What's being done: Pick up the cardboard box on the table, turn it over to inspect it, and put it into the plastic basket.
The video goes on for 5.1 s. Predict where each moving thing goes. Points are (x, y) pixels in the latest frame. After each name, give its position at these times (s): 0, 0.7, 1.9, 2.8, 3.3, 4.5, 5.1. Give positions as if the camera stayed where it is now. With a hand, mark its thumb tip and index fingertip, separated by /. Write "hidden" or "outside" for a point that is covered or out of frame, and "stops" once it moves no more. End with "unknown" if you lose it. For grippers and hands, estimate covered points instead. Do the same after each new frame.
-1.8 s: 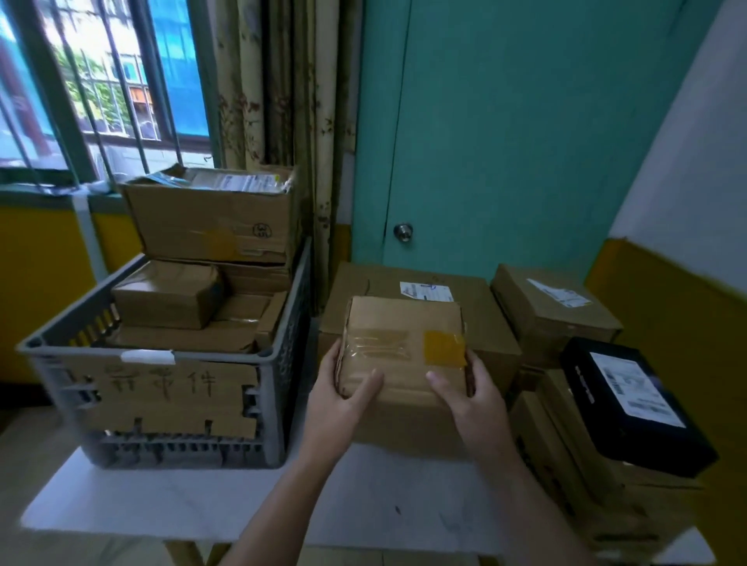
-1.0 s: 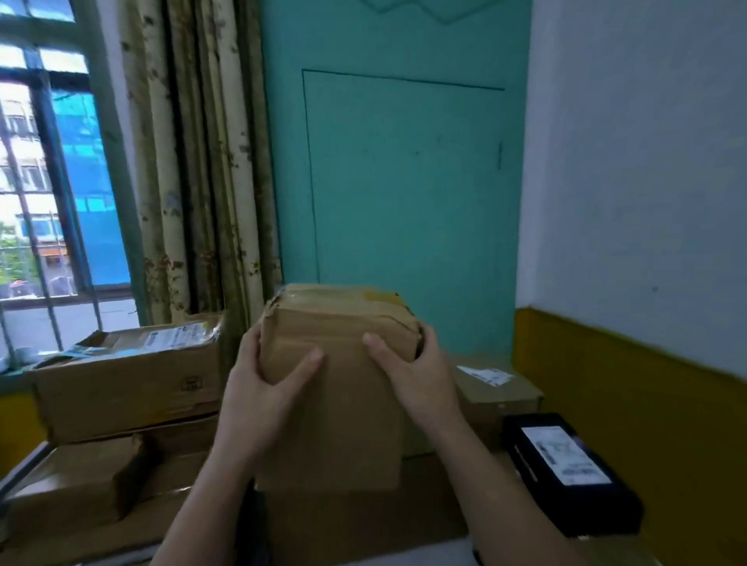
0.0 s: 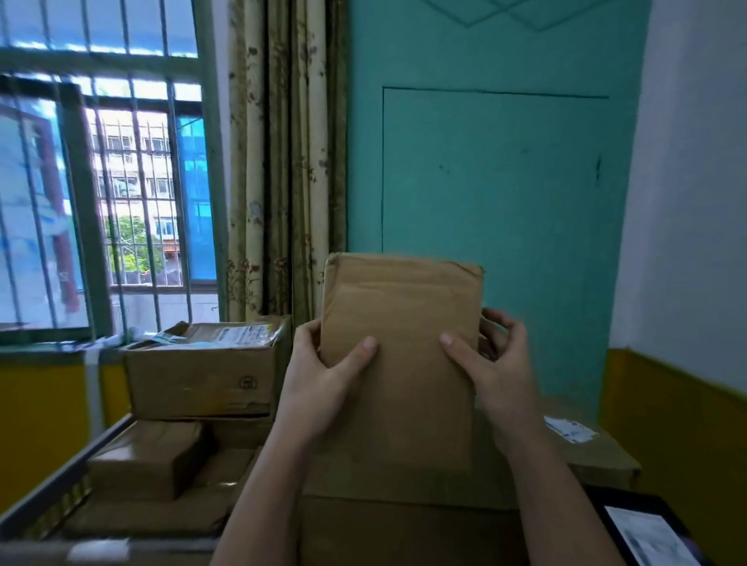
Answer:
cardboard box with yellow tape: (400, 356) (398, 420) (352, 422) (328, 445) (343, 425) (348, 461) (343, 460)
left hand: (375, 344)/(335, 317) (348, 423)/(353, 439) (298, 418)/(316, 406) (283, 421)/(299, 422) (299, 430)/(308, 423) (309, 459)/(321, 458) (315, 441)/(320, 472)
right hand: (440, 335)/(479, 306) (452, 405)/(452, 367) (420, 399)/(396, 435) (366, 451)/(384, 428) (402, 442)/(397, 413) (378, 457)/(390, 414) (346, 461)/(344, 412)

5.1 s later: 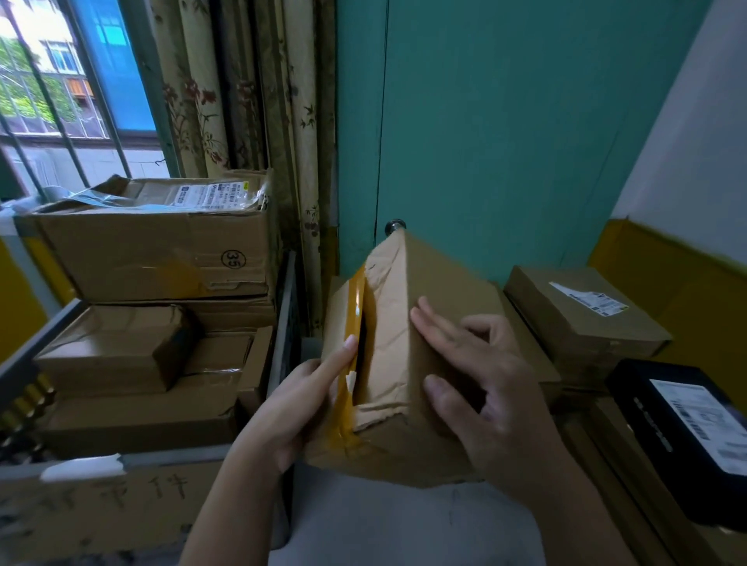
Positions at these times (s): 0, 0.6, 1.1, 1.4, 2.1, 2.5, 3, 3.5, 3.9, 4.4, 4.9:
cardboard box with yellow tape: (403, 362) (360, 336) (396, 406) (400, 421) (396, 409) (394, 415) (400, 417) (398, 415) (399, 443) (397, 451) (398, 414)
left hand: (363, 340)/(351, 363) (363, 344)/(305, 335) (322, 322)/(333, 322) (343, 340)/(337, 357) (395, 380)/(328, 335) (354, 352)/(333, 345) (308, 335)/(322, 346) (321, 346)/(304, 326) (324, 354)/(329, 342) (320, 343)/(325, 335) (328, 355)/(325, 340)
right hand: (429, 373)/(412, 304) (423, 367)/(420, 310) (471, 323)/(457, 358) (455, 346)/(454, 356) (412, 381)/(465, 356) (439, 371)/(464, 360) (473, 349)/(467, 356) (453, 370)/(468, 360) (485, 360)/(465, 380) (475, 359)/(464, 394) (441, 416)/(462, 354)

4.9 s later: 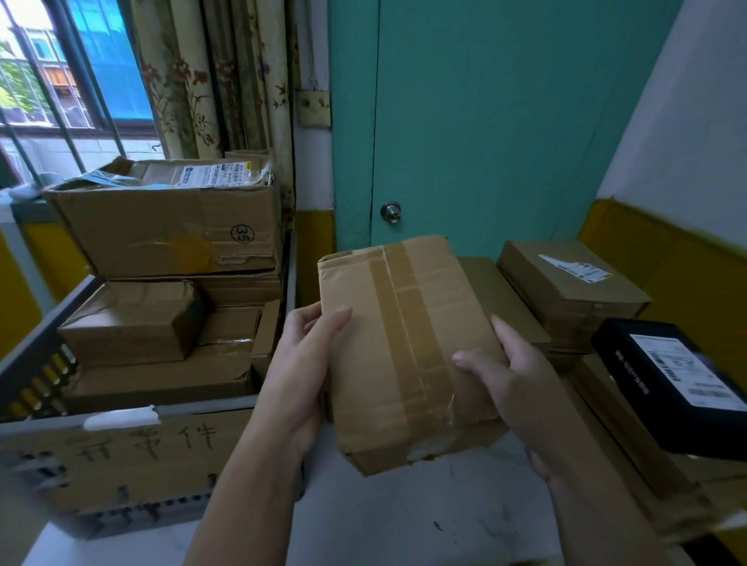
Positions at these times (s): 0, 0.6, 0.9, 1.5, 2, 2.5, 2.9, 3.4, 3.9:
cardboard box with yellow tape: (409, 352) (425, 382) (434, 376) (453, 385) (467, 367) (500, 397) (516, 395) (543, 423) (545, 422)
left hand: (346, 301)/(340, 294) (365, 298)/(356, 297) (400, 329)/(362, 310) (388, 297)/(389, 308) (445, 315)/(386, 298) (476, 356)/(408, 302) (486, 396)/(454, 343) (486, 405)/(452, 381) (496, 395)/(445, 371)
right hand: (448, 348)/(462, 303) (466, 313)/(476, 325) (483, 316)/(477, 331) (530, 290)/(495, 328) (509, 323)/(503, 316) (535, 352)/(516, 292) (550, 404)/(542, 327) (588, 411)/(560, 323) (628, 369)/(557, 351)

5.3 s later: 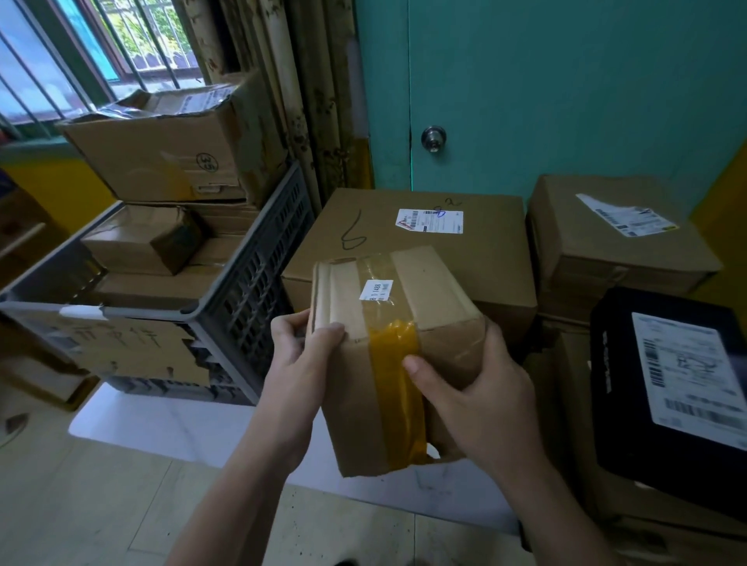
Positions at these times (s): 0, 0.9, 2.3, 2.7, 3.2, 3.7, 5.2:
cardboard box with yellow tape: (397, 356) (396, 365) (369, 385) (345, 335) (346, 314) (303, 294) (103, 197)
left hand: (334, 316)/(317, 308) (356, 347)/(335, 324) (308, 348)/(279, 314) (329, 366)/(277, 307) (268, 344)/(268, 258) (210, 303)/(225, 260) outside/(26, 188)
right hand: (415, 367)/(451, 310) (437, 355)/(457, 310) (447, 357)/(452, 334) (434, 346)/(417, 341) (431, 346)/(414, 333) (408, 322)/(389, 319) (121, 214)/(221, 204)

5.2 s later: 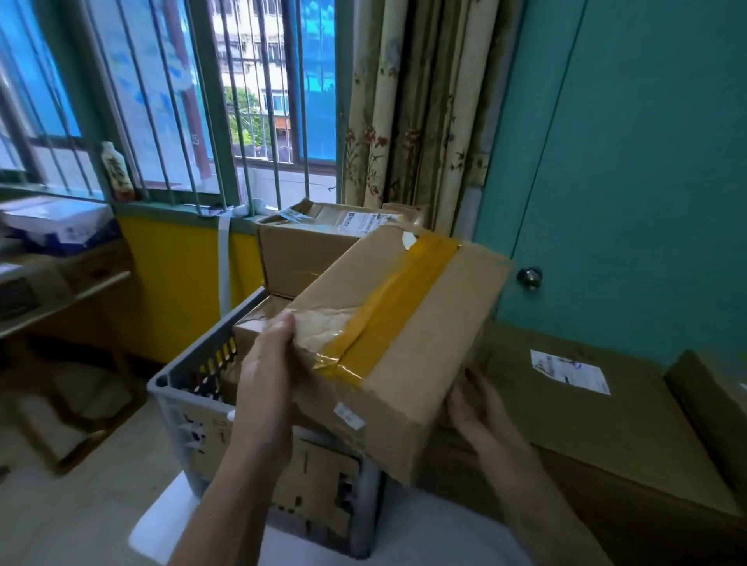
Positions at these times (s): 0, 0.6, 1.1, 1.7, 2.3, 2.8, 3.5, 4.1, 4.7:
cardboard box with yellow tape: (391, 338) (350, 334) (350, 332) (325, 339) (306, 339) (301, 329) (289, 312) (270, 305) (260, 290)
left hand: (284, 308)/(311, 312) (273, 295)/(287, 296) (279, 296)/(283, 293) (266, 332)/(274, 329) (268, 343)/(259, 330) (261, 326)/(251, 311) (232, 226)/(249, 233) (175, 241)/(206, 248) (225, 296)/(207, 268)
right hand: (456, 380)/(464, 352) (410, 322)/(388, 319) (384, 328)/(382, 332) (351, 355)/(374, 323) (327, 377)/(355, 337) (318, 385)/(356, 336) (241, 337)/(362, 282) (281, 325)/(357, 285) (298, 323)/(336, 283)

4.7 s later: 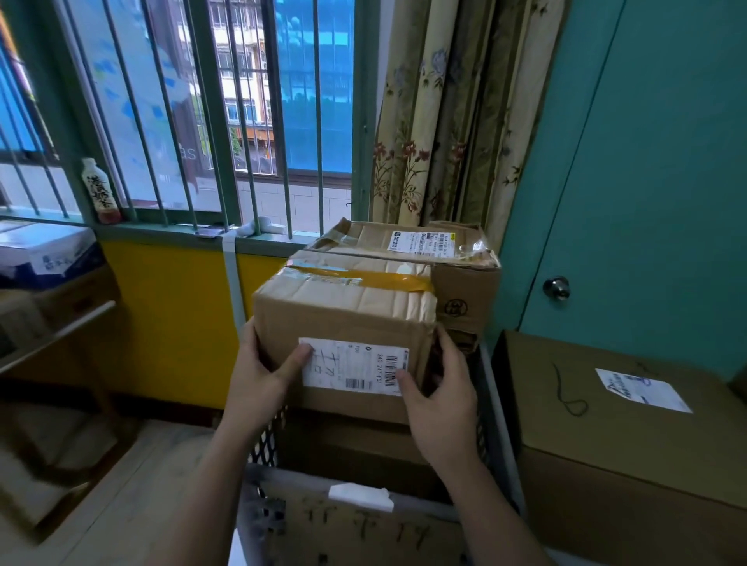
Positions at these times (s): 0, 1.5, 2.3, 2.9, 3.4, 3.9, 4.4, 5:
cardboard box with yellow tape: (347, 335) (255, 368) (243, 372) (327, 379) (388, 412) (386, 438) (365, 402) (358, 402)
small plain cardboard box: hidden (371, 359) (371, 370) (471, 336) (450, 309) (387, 342) (365, 315) (364, 314)
left hand: (313, 347)/(274, 310) (166, 333)/(125, 322) (140, 340)/(116, 305) (242, 328)/(248, 305) (297, 333)/(312, 319) (344, 375)/(314, 326) (322, 345)/(312, 329) (318, 360)/(268, 323)
right hand: (396, 371)/(434, 322) (348, 413)/(349, 359) (376, 379)/(371, 396) (503, 326)/(516, 371) (514, 308)/(516, 345) (484, 348)/(473, 356) (393, 377)/(425, 331) (411, 416)/(466, 360)

